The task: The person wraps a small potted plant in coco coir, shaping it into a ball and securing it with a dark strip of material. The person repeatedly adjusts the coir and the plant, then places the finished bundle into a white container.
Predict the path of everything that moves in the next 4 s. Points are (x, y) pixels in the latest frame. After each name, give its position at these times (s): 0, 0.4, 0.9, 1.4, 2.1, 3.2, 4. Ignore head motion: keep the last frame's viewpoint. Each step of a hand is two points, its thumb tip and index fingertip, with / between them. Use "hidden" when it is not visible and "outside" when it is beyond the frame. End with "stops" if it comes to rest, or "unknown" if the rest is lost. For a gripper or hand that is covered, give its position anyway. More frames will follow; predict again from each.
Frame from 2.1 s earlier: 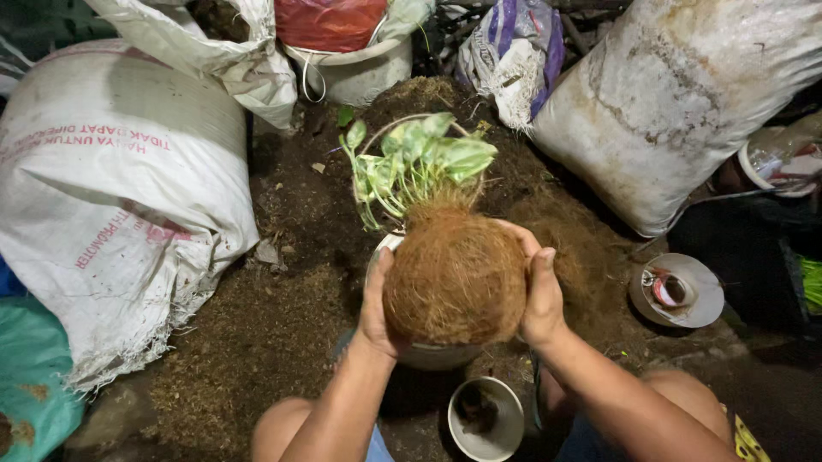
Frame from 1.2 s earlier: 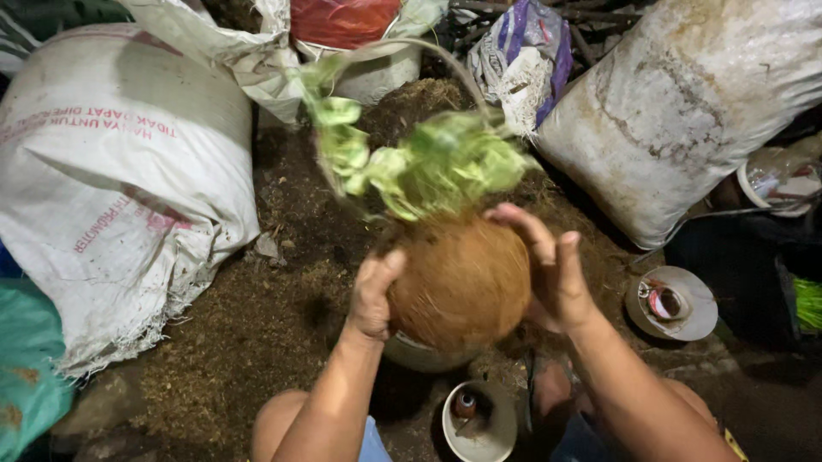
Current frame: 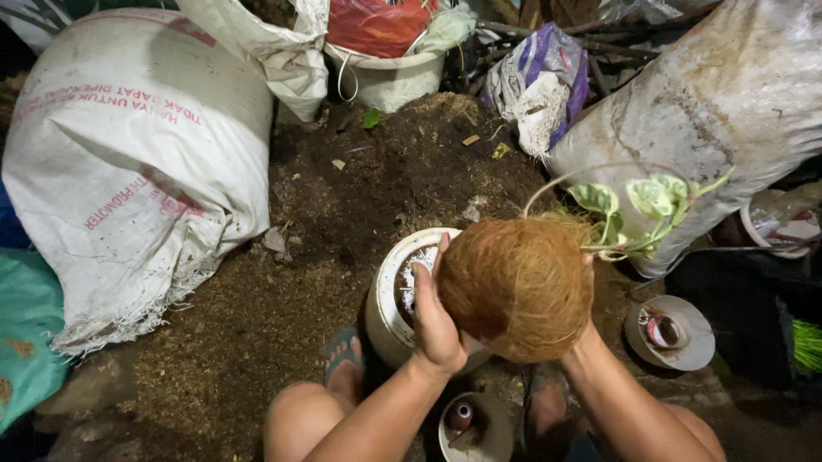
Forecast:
coco coir ball with variegated plant and hoop: (519, 285) (491, 279) (496, 279) (481, 283) (473, 286) (489, 296) (479, 278)
left hand: (413, 264)/(451, 234) (406, 287)/(417, 229) (416, 275)/(424, 229) (395, 258)/(467, 251) (449, 266)/(424, 228) (497, 363)/(439, 252) (446, 259)/(451, 252)
right hand: (586, 251)/(529, 241) (572, 265)/(514, 246) (549, 276)/(505, 262) (547, 269)/(543, 245) (490, 287)/(498, 286) (511, 265)/(505, 255) (500, 323)/(536, 242)

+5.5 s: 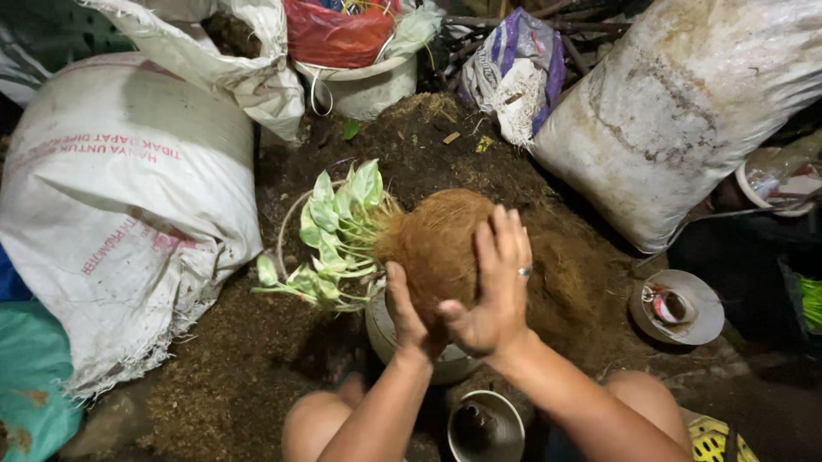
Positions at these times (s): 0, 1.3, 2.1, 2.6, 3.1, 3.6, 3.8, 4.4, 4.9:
coco coir ball with variegated plant and hoop: (439, 246) (468, 289) (484, 284) (487, 266) (477, 283) (489, 301) (485, 298) (479, 289) (468, 281)
left hand: (385, 262)/(412, 235) (413, 257)/(456, 246) (378, 233)/(422, 233) (406, 309)/(375, 240) (423, 291)/(421, 231) (438, 291)/(425, 257) (428, 281)/(426, 260) (427, 280)/(432, 250) (400, 268)/(448, 260)
right hand: (441, 300)/(481, 220) (572, 235)/(498, 219) (549, 250)/(500, 250) (565, 264)/(512, 239) (571, 263)/(530, 233) (565, 247)/(517, 238) (572, 239)/(506, 243) (541, 229)/(495, 245) (555, 272)/(507, 235)

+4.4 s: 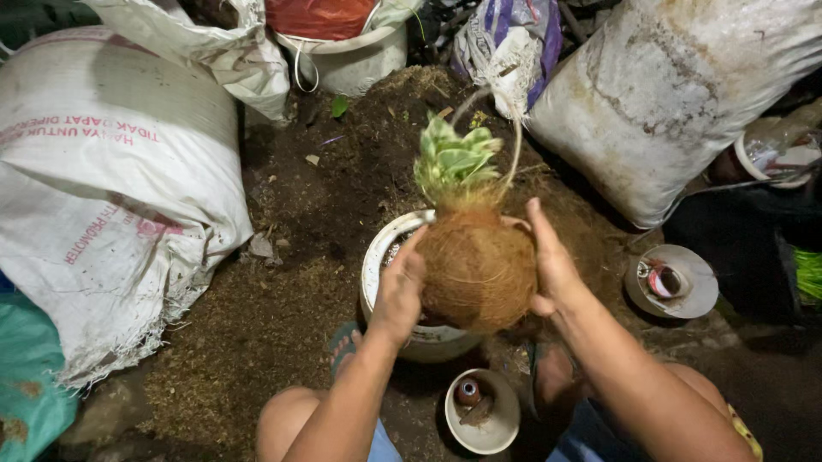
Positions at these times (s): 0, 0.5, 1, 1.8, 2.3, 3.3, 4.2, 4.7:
coco coir ball with variegated plant and hoop: (473, 264) (461, 256) (463, 261) (467, 272) (465, 273) (391, 289) (365, 351) (369, 280)
left hand: (420, 256)/(425, 226) (392, 245)/(441, 236) (384, 272)/(420, 238) (433, 313)/(429, 232) (448, 312)/(442, 245) (297, 276)/(350, 245) (293, 350)/(337, 304) (298, 276)/(336, 245)
right hand: (537, 201)/(489, 220) (551, 244)/(502, 208) (577, 238)/(526, 193) (529, 285)/(499, 202) (480, 334)/(499, 244) (500, 289)/(487, 321) (719, 218)/(718, 190) (445, 308)/(423, 313)

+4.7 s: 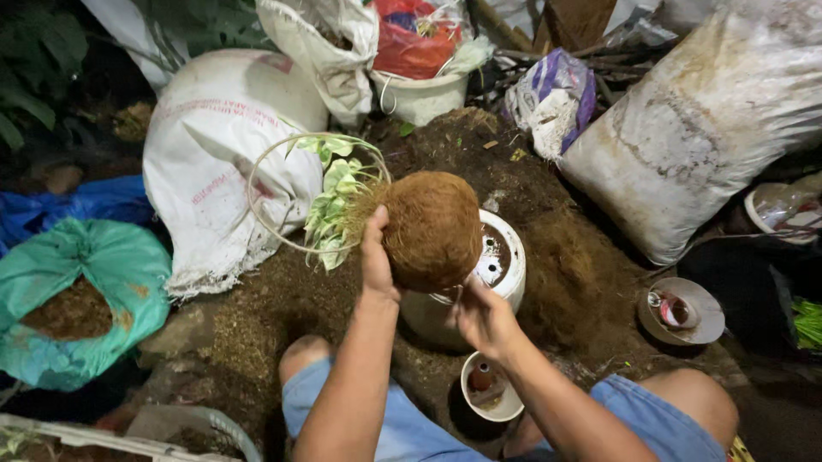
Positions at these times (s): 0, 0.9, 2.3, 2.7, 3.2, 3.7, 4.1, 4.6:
coco coir ball with variegated plant and hoop: (426, 230) (442, 310) (431, 299) (437, 305) (438, 325) (420, 302) (434, 312) (453, 331)
left hand: (378, 212)/(407, 201) (421, 288)/(440, 273) (416, 273)/(437, 260) (394, 273)/(432, 269) (406, 282)/(432, 285) (385, 258)/(418, 261) (392, 265)/(427, 266) (418, 288)/(448, 287)
right hand: (478, 278)/(459, 280) (683, 133)/(668, 153) (511, 312)/(506, 291) (446, 336)/(434, 308) (492, 264)/(481, 248) (491, 394)/(477, 366) (439, 364)/(432, 319) (471, 269)/(466, 267)

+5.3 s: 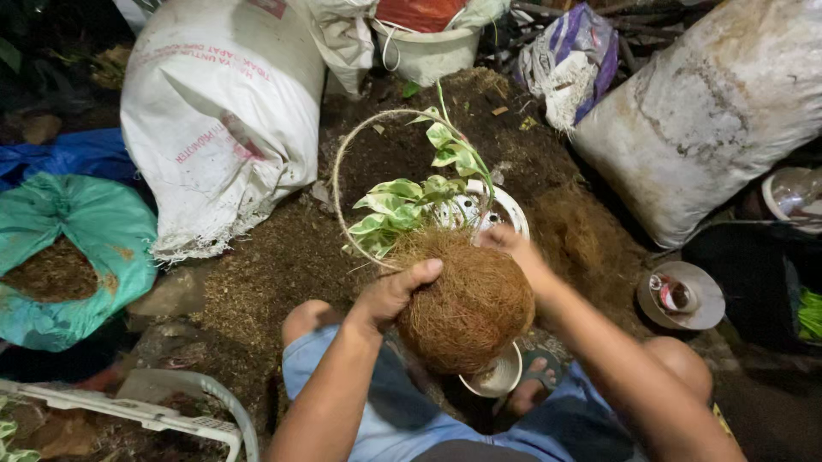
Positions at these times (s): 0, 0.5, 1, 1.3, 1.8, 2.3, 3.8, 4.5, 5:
coco coir ball with variegated plant and hoop: (462, 303) (447, 292) (445, 286) (458, 303) (449, 294) (469, 303) (465, 293) (472, 302) (463, 294)
left hand: (432, 266)/(453, 254) (427, 260)/(449, 249) (416, 255)/(440, 246) (433, 265)/(455, 254) (432, 263)/(445, 249) (445, 272)/(466, 264) (454, 270)/(453, 250) (459, 270)/(467, 253) (457, 279)/(460, 258)
right hand: (481, 256)/(479, 250) (519, 292)/(499, 268) (461, 391)/(455, 376) (500, 246)/(494, 234) (500, 380)/(483, 358) (456, 333)/(450, 315) (460, 319)/(461, 295) (465, 292)/(461, 281) (505, 281)/(487, 251)

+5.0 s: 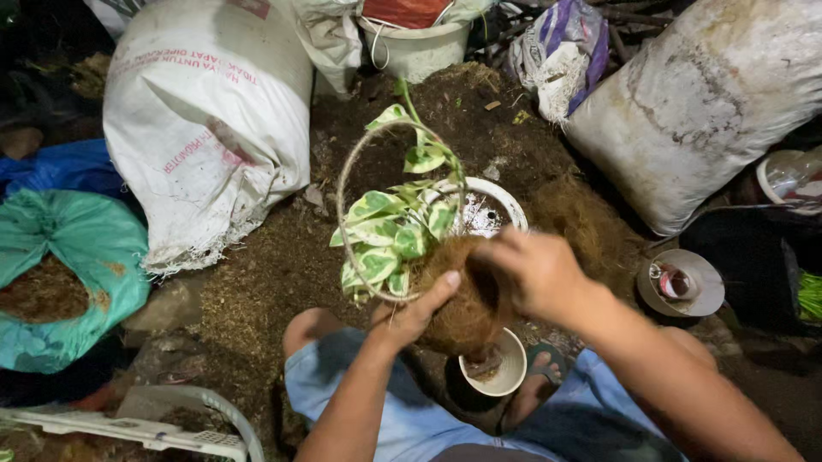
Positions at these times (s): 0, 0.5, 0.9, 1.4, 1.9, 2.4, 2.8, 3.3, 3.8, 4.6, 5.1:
coco coir ball with variegated plant and hoop: (460, 293) (453, 299) (451, 230) (447, 245) (463, 245) stops
small dark strip of material: hidden hidden (717, 446) (713, 418) (708, 388) (505, 296) (466, 312) (461, 313) (466, 302) (481, 311) (480, 323)
left hand: (454, 279)/(455, 256) (405, 264)/(415, 248) (415, 217)/(422, 216) (429, 250)/(404, 231) (449, 311)/(438, 293) (458, 310)/(449, 311) (462, 311)/(461, 302) (447, 301)/(455, 301) (470, 317)/(457, 310) (478, 334)/(478, 324) (490, 337)/(480, 318)
right hand: (502, 279)/(483, 249) (448, 353)/(435, 326) (756, 423)/(758, 410) (682, 414)/(700, 420) (739, 366)/(728, 371) (520, 287)/(513, 294) (478, 304)/(470, 307) (479, 322)/(470, 312) (480, 314)/(474, 307) (490, 316)/(484, 298) (487, 329)/(484, 310)

